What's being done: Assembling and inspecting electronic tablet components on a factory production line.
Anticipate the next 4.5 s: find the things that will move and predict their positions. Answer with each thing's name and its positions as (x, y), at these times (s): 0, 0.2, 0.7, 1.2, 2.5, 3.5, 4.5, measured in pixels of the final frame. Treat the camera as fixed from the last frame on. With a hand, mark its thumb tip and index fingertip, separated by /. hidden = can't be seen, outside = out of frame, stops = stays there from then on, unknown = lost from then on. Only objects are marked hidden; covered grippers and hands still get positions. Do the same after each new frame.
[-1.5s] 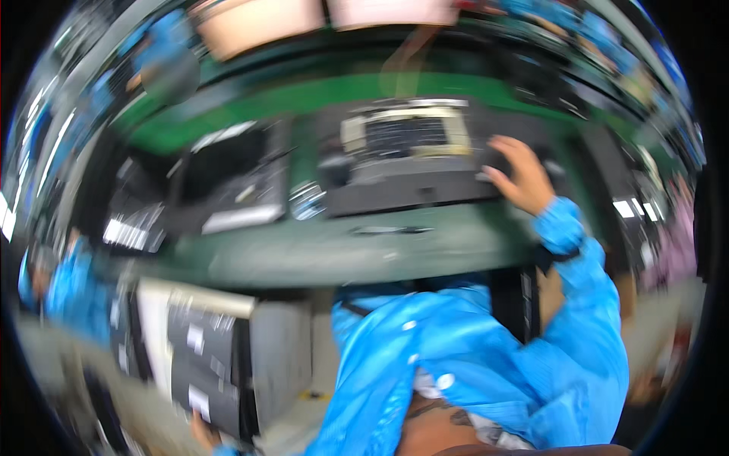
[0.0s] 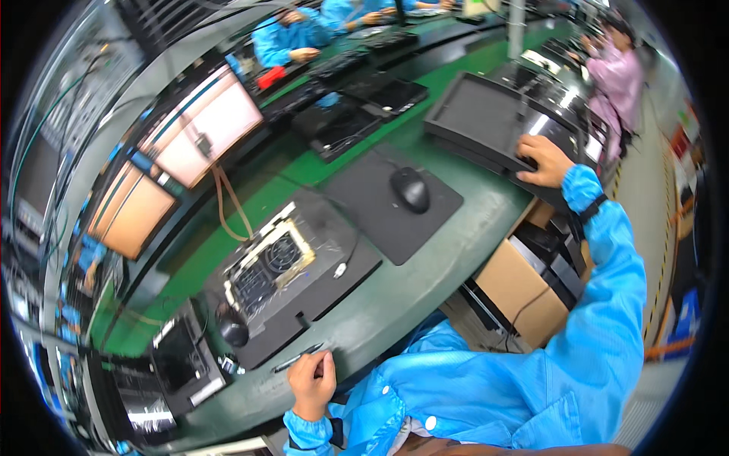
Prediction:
black tablet: (551, 131) (551, 131) (523, 81) (339, 333) (293, 405) (300, 392) (261, 282)
black cable with white plug: (341, 269) (341, 269) (341, 269) (341, 269) (276, 372) (298, 325) (327, 226)
left hand: (327, 354)/(326, 356) (327, 353)/(326, 355) (346, 351)/(336, 343) (395, 351)/(377, 328) (295, 431)/(284, 415) (302, 406)/(296, 393) (277, 322)/(239, 293)
right hand: (523, 176)/(523, 157) (520, 171)/(520, 153) (536, 93)/(551, 100) (283, 194)/(292, 226) (291, 366)/(275, 368) (328, 334)/(333, 319) (337, 276)/(326, 242)

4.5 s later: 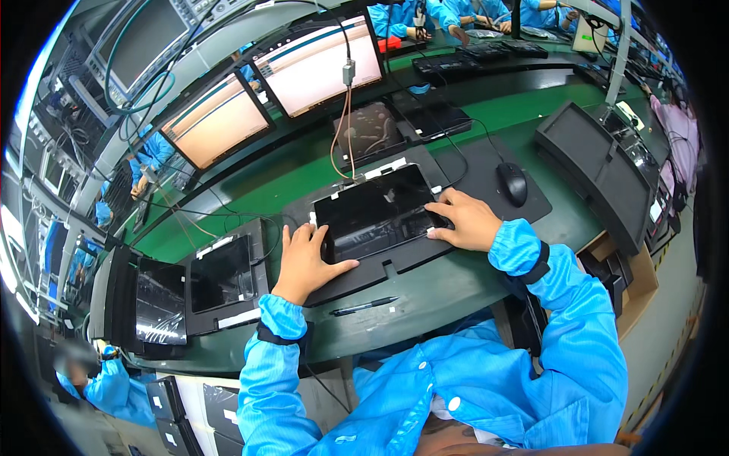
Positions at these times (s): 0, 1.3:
black tablet: (376, 213) (357, 227)
black foam tray: (599, 169) (534, 132)
left hand: (354, 265)/(324, 226) (465, 352)/(440, 285)
right hand: (432, 238)/(430, 204) (549, 280)/(554, 272)

